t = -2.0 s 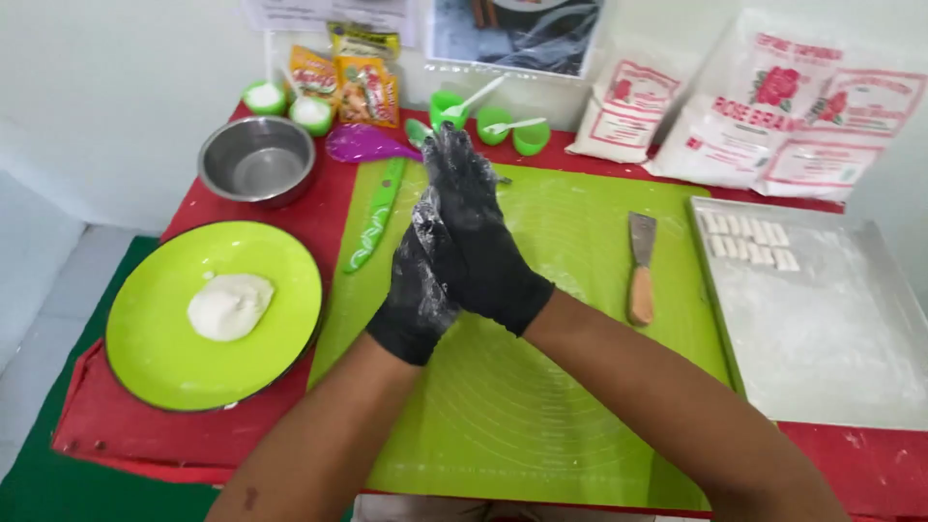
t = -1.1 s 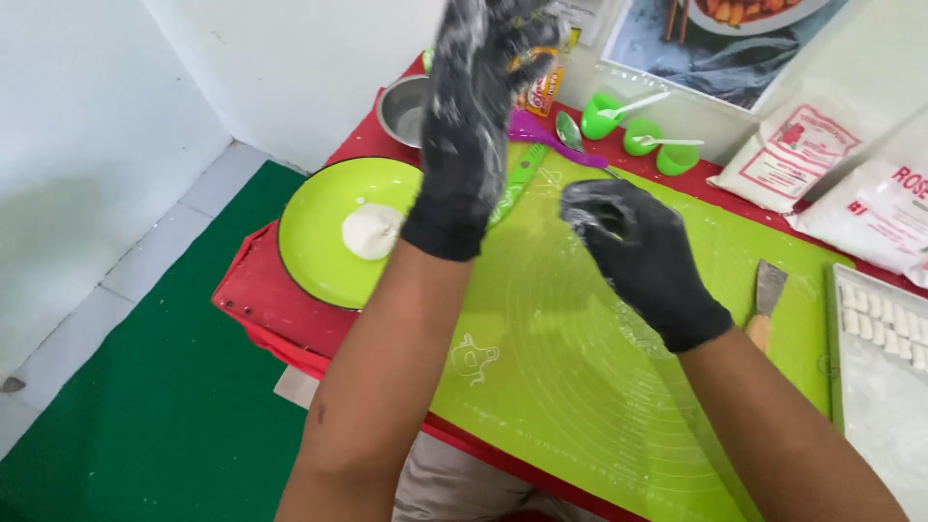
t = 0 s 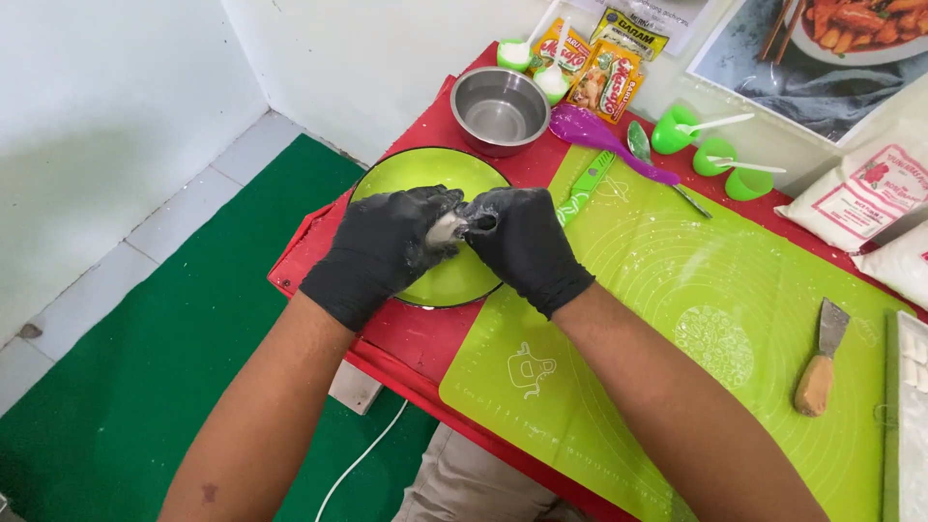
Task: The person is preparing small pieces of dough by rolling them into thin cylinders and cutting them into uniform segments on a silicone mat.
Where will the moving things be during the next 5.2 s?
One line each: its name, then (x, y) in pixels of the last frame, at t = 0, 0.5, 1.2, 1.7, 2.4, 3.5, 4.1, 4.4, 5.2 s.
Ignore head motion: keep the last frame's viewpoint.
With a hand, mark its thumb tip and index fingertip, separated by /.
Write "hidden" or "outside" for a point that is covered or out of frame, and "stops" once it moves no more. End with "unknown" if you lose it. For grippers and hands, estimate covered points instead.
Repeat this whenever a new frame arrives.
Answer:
large white dough lump: (442, 231) (450, 231) (456, 225) (459, 222) (469, 228) (445, 225) stops
small white dough piece: hidden hidden hidden (528, 196) hidden hidden (763, 339) (796, 334) (895, 319)
left hand: (462, 239)/(457, 203) (459, 240)/(456, 204) (470, 235)/(464, 215) (471, 230)/(470, 198) (525, 234)/(522, 186) (772, 346)/(778, 316) (731, 275)/(729, 264) (727, 294)/(731, 287) (720, 230)/(733, 213)
right hand: (457, 218)/(459, 223) (449, 232)/(452, 219) (461, 215)/(480, 236) (518, 217)/(520, 204) (714, 317)/(711, 294) (764, 339)/(786, 318) (749, 341)/(755, 323) (767, 330)/(762, 315) (908, 323)/(899, 302)

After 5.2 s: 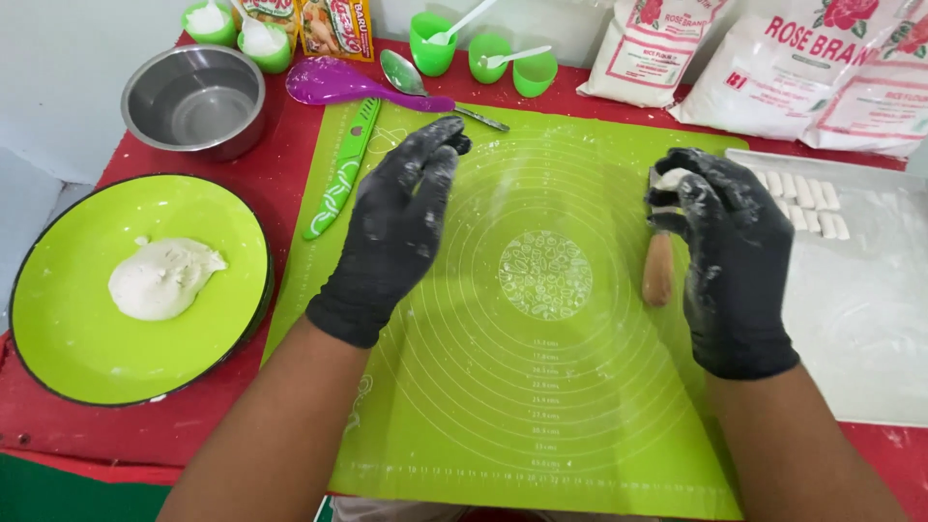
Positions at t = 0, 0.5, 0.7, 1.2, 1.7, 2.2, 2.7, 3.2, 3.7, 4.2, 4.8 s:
small white dough piece: (671, 181) (668, 185) (669, 184) (670, 186) (660, 191) (632, 201) (572, 240) (568, 247) (563, 254) (559, 261) (581, 237)
left hand: (452, 158)/(461, 130) (426, 152)/(450, 129) (468, 175)/(510, 157) (461, 166)/(478, 122) (455, 174)/(445, 115) (535, 242)/(542, 162) (538, 225)/(547, 185) (554, 274)/(553, 243) (539, 263)/(552, 236) (553, 246)/(556, 226) (537, 257)/(543, 221)
right hand: (682, 182)/(670, 160) (682, 189)/(662, 193) (680, 189)/(666, 187) (689, 192)/(669, 187) (677, 192)/(655, 184) (630, 202)/(626, 180) (567, 248)/(571, 222) (551, 263)/(548, 240) (547, 256)/(552, 229) (536, 281)/(560, 233) (563, 257)/(570, 230)

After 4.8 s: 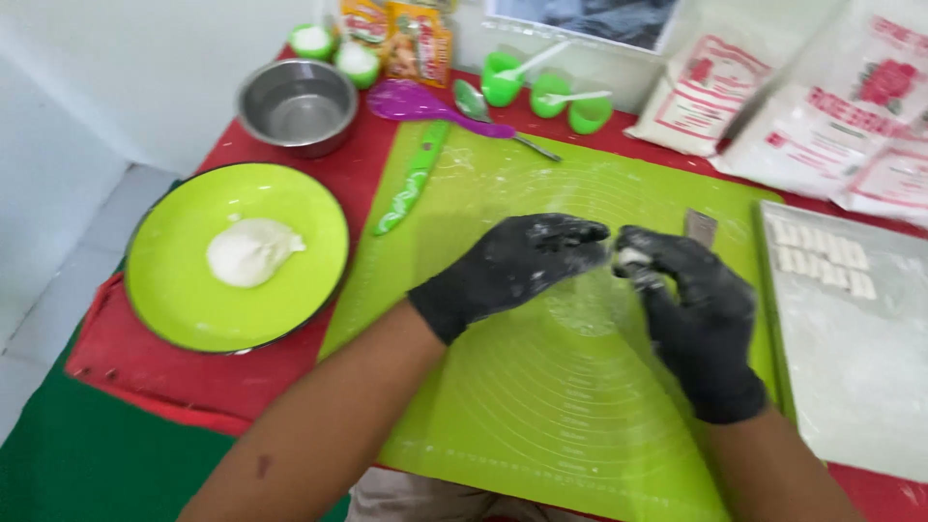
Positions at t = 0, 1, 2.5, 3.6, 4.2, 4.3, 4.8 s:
small white dough piece: (632, 258) hidden (466, 146) (597, 264) (604, 249) (609, 252) (600, 258)
left hand: (588, 272)/(597, 241) (542, 210)/(558, 206) (485, 146)/(542, 170) (581, 272)/(581, 247) (604, 261)/(602, 234) (601, 265)/(595, 235) (594, 256)/(587, 238)
right hand: (614, 273)/(621, 251) (292, 260)/(275, 237) (463, 175)/(454, 159) (594, 280)/(607, 254) (603, 266)/(622, 245) (611, 261)/(625, 244) (614, 285)/(615, 250)

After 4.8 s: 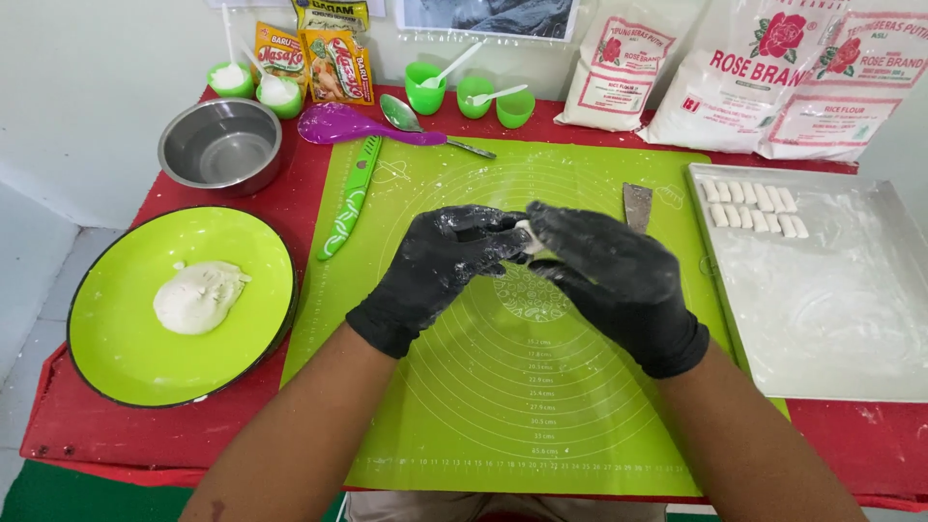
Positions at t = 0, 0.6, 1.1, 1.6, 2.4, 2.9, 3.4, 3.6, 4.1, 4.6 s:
small white dough piece: (528, 236) (536, 228) (541, 248) (547, 268) (496, 199) (477, 195) (483, 200) (487, 199) (497, 198) (465, 118)
metal scraper with wooden handle: (637, 212) (637, 212) (637, 212) (637, 212) (635, 236) (608, 178) (559, 152) stops
left hand: (524, 236)/(519, 220) (526, 253)/(521, 216) (527, 258)/(522, 224) (540, 253)/(541, 222) (513, 205)/(507, 176) (491, 202)/(474, 177) (490, 207)/(478, 173) (479, 196)/(475, 164) (492, 207)/(487, 169) (456, 182)/(475, 167)
right hand: (543, 260)/(533, 227) (539, 252)/(549, 224) (530, 267)/(534, 233) (543, 285)/(540, 241) (619, 251)/(642, 216) (618, 198)/(616, 170) (524, 174)/(515, 138) (466, 237)/(446, 182) (478, 214)/(480, 184) (451, 122)/(442, 96)

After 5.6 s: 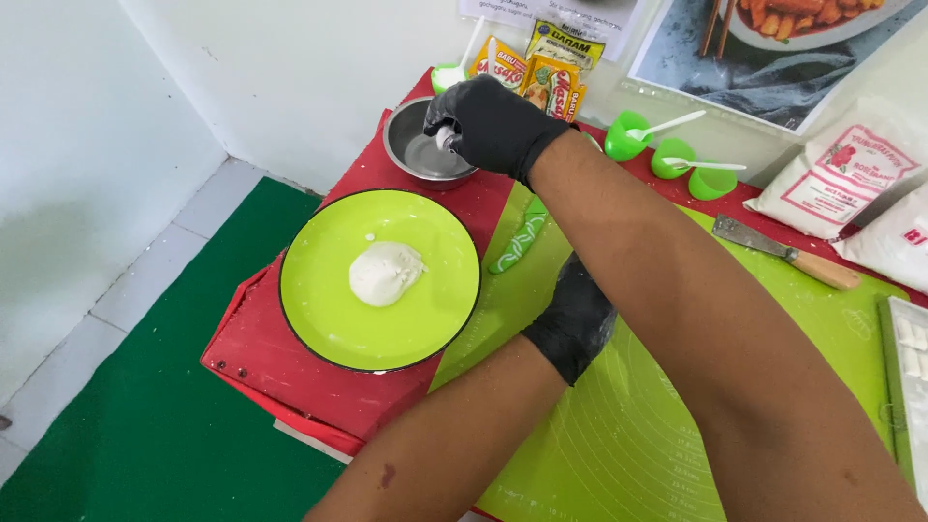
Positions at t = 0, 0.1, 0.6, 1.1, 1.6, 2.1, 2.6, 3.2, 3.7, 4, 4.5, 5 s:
small white dough piece: (445, 138) (442, 141) (448, 144) (474, 89) hidden hidden hidden hidden hidden hidden hidden (639, 308)
left hand: (638, 255)/(644, 241) (637, 254)/(643, 240) (633, 246)/(639, 235) (632, 235)/(639, 227) (583, 216)/(634, 210) (552, 219)/(642, 191) (582, 204)/(641, 181) (590, 183)/(662, 177) (610, 215)/(669, 215) (596, 214)/(648, 206) (542, 219)/(578, 205) (587, 221)/(627, 187)
right hand: (449, 129)/(427, 129) (448, 144)/(427, 131) (448, 140)/(433, 132) (481, 99)/(447, 74) (666, 296)/(660, 265) (609, 304)/(617, 242) (698, 246)/(728, 189) (579, 331)/(583, 244) (715, 276)/(746, 228) (624, 357)/(626, 250) (633, 377)/(582, 258) (641, 289)/(648, 231)

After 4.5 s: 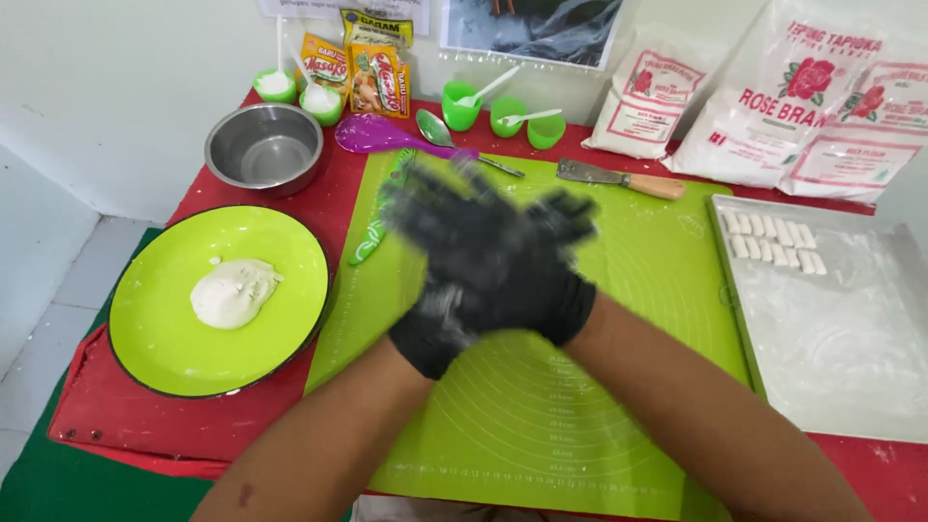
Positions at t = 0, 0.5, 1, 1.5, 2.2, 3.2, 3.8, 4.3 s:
small white dough piece: hidden (466, 268) hidden hidden (564, 243) (562, 262) hidden hidden
left hand: (392, 206)/(426, 184) (401, 198)/(436, 157) (423, 182)/(454, 140) (488, 187)/(535, 165) (478, 147)/(512, 116) (574, 279)/(572, 230) (568, 282)/(571, 241) (561, 279)/(566, 230)
right hand: (431, 334)/(371, 236) (454, 250)/(439, 195) (522, 257)/(505, 246) (545, 280)/(534, 254) (552, 261)/(560, 227) (560, 272)/(558, 246) (552, 295)/(567, 249) (568, 280)/(565, 252)

